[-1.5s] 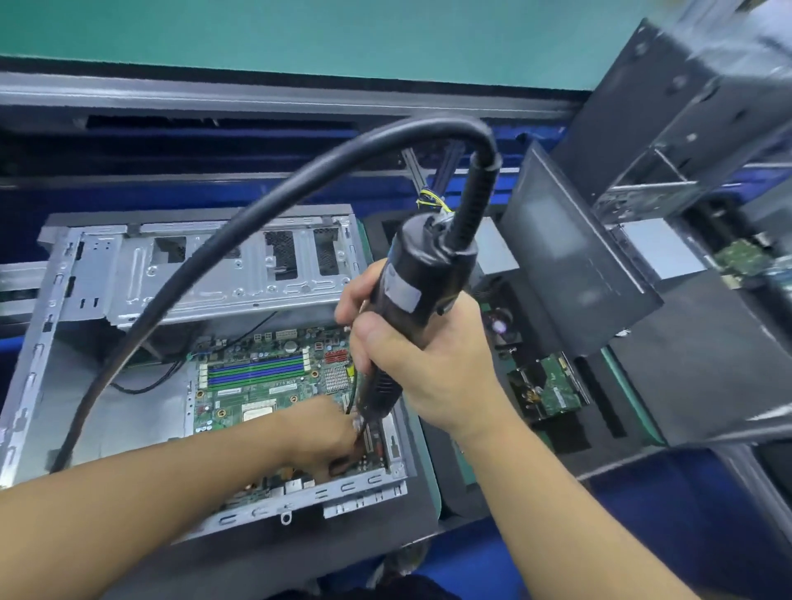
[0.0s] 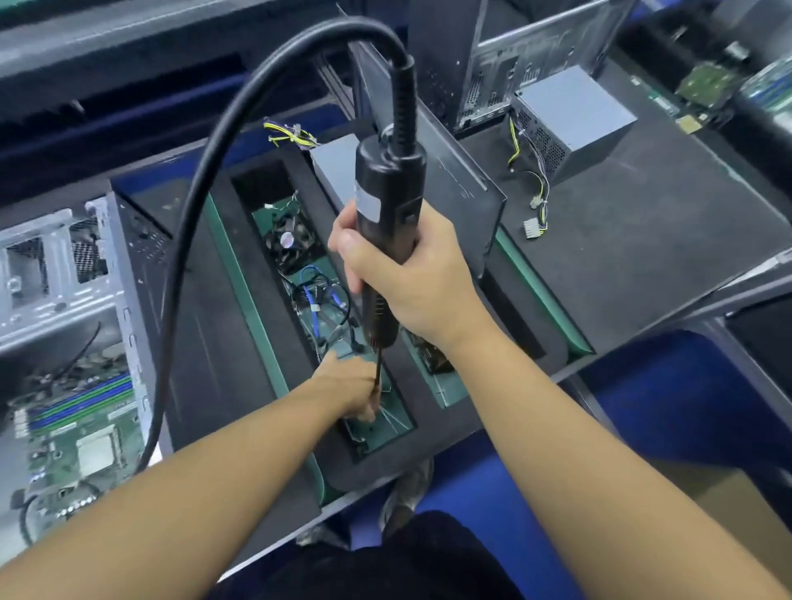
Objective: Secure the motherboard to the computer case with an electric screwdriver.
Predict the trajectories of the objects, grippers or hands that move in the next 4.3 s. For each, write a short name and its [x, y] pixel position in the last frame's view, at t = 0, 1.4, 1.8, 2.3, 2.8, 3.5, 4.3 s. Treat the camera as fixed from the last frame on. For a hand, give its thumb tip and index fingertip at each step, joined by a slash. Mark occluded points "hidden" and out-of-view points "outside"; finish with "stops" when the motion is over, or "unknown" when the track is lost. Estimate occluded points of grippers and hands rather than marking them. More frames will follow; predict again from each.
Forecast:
black corded electric screwdriver: [387, 235] outside outside outside outside outside outside
left hand: [365, 410]/[367, 408] [195, 321]/[185, 319] [54, 427]/[35, 421] [79, 424]/[51, 425] [83, 418]/[48, 425] [90, 426]/[57, 433] [201, 482]/[208, 459]
right hand: [341, 238]/[354, 243] outside outside outside outside outside outside

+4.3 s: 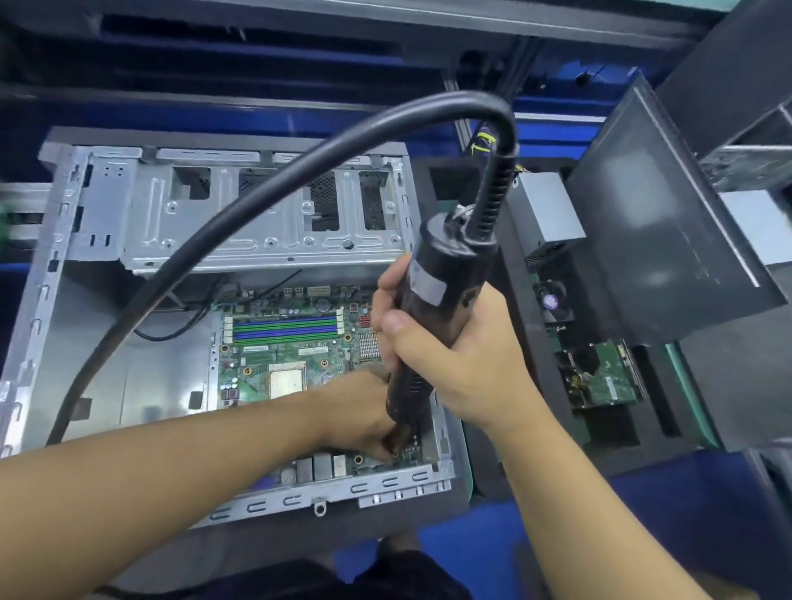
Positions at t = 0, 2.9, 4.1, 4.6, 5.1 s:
black corded electric screwdriver: [436, 309] [460, 301] [654, 111] [727, 117] [632, 166]
black internal case cable with connector: [366, 388] [366, 388] [366, 388] [389, 321] [376, 304]
left hand: [397, 448]/[400, 428] [390, 465]/[393, 417] [370, 391]/[400, 371] [405, 349]/[403, 334] [309, 279]/[305, 291]
right hand: [381, 312]/[383, 288] [388, 310]/[380, 298] [528, 88]/[516, 121] [632, 100]/[614, 129] [558, 149]/[546, 164]

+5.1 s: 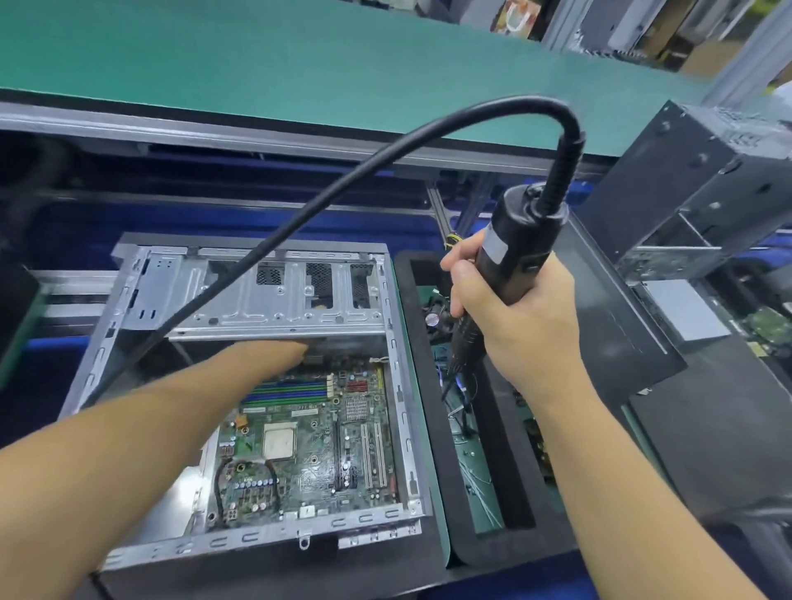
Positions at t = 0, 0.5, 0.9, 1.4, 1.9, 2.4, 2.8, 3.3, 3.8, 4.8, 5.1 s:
black corded electric screwdriver: [505, 270] [529, 299] [520, 306] [520, 295] [605, 319] [613, 357] [632, 376] [623, 378] [644, 245] [374, 205] [373, 207]
black internal case cable with connector: [358, 370] [349, 360] [279, 344] [336, 357] [210, 428] stops
left hand: [305, 350]/[301, 360] [341, 402]/[342, 383] [282, 371]/[256, 374] [369, 388]/[361, 393] [488, 419]/[492, 421] [473, 468]/[475, 468] [457, 469]/[462, 477] [462, 480]/[463, 482] [481, 398]/[486, 392] [350, 394]/[327, 394] [346, 392]/[336, 392]
right hand: [458, 261]/[462, 267] [494, 286]/[497, 289] [486, 307]/[491, 306] [486, 291]/[492, 291] [575, 314]/[576, 316] [590, 358]/[595, 361] [605, 373]/[623, 379] [598, 377]/[606, 379] [614, 249]/[608, 250] [322, 190]/[340, 202] [322, 193]/[340, 201]

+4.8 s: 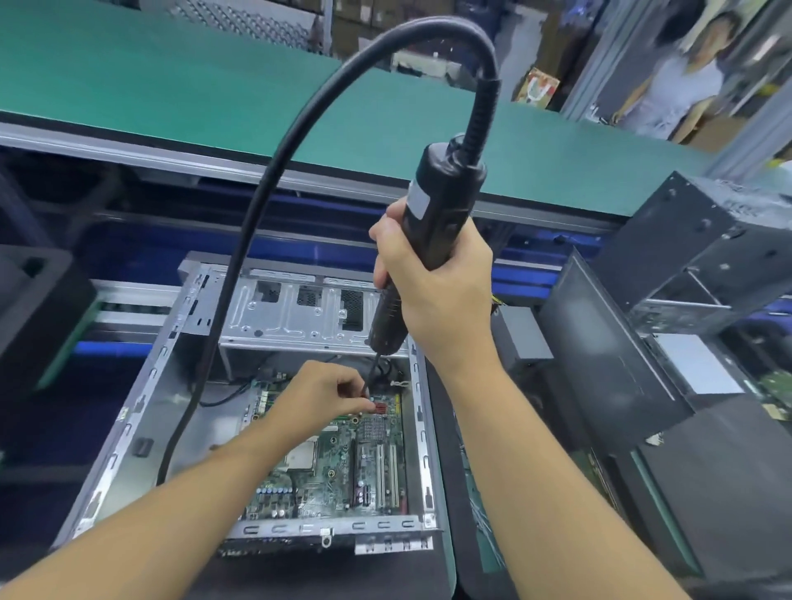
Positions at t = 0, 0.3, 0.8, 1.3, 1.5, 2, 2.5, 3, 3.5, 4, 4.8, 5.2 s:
black corded electric screwdriver: [424, 241] [424, 243] [427, 253] [442, 258] [446, 261] [450, 280] [417, 321] [420, 321] [409, 321] stops
left hand: [375, 409]/[355, 407] [372, 407]/[363, 407] [370, 401]/[368, 405] [378, 409]/[374, 402] [380, 413]/[377, 403] [388, 415]/[379, 415] [393, 416]/[384, 407] [393, 417]/[384, 410] [396, 411]/[388, 401] [383, 424]/[392, 404] stops
right hand: [386, 227]/[397, 237] [387, 229]/[398, 237] [393, 241]/[403, 246] [408, 244]/[417, 248] [411, 246]/[420, 251] [415, 267]/[419, 268] [385, 323]/[395, 317] [388, 323]/[400, 311] [378, 321]/[391, 311] [370, 326]/[386, 317] stops

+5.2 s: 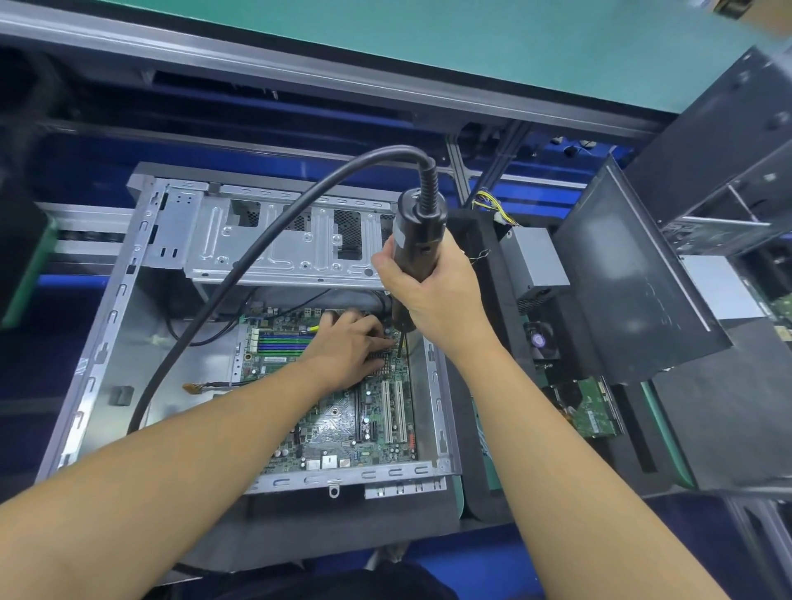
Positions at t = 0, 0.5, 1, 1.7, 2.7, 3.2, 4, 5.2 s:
black corded electric screwdriver: [415, 250] [416, 250] [420, 197] [424, 191] [359, 158] [361, 174] [376, 136] [498, 239]
left hand: [387, 358]/[394, 335] [387, 358]/[393, 334] [393, 368]/[401, 346] [375, 372]/[397, 352] [228, 369]/[240, 355] [245, 358]/[237, 359] [232, 349]/[236, 343] [475, 303]/[485, 322]
right hand: [374, 253]/[393, 248] [373, 250]/[388, 235] [363, 198]/[392, 185] [364, 187]/[403, 190] [308, 158]/[330, 142] [316, 173]/[334, 157] [319, 136]/[339, 118] [468, 267]/[455, 198]

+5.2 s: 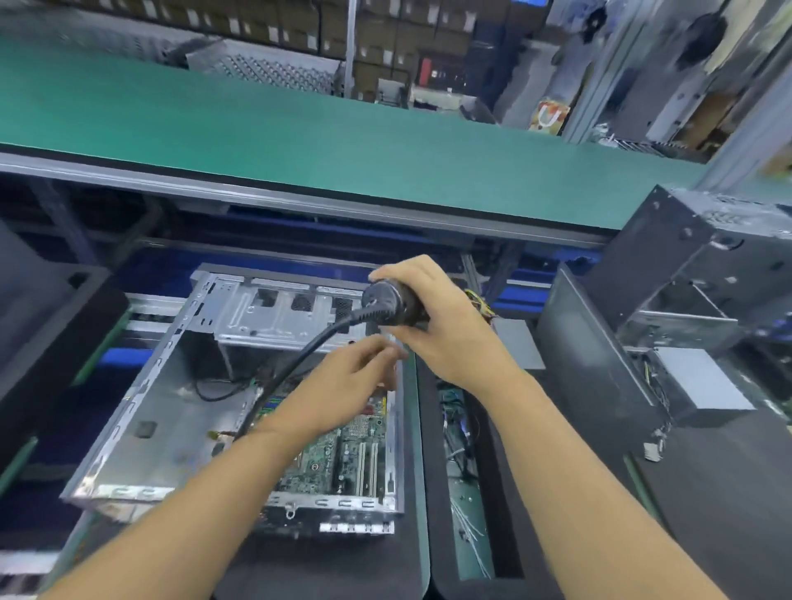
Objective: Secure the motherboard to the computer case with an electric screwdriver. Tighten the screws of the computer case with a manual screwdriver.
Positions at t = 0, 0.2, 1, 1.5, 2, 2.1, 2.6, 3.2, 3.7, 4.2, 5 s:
black corded electric screwdriver: [398, 303] [391, 338] outside outside outside outside outside outside outside hidden hidden
orange-handled manual screwdriver: hidden hidden outside outside outside outside outside outside [2, 424] [434, 330] [711, 428]
left hand: [401, 353]/[410, 368] [441, 455]/[457, 454] outside outside outside outside outside outside outside [391, 302]/[404, 302] [501, 440]/[511, 456]
right hand: [391, 325]/[374, 279] [394, 354]/[363, 319] outside outside outside outside outside outside outside [463, 349]/[425, 316] [700, 408]/[670, 410]

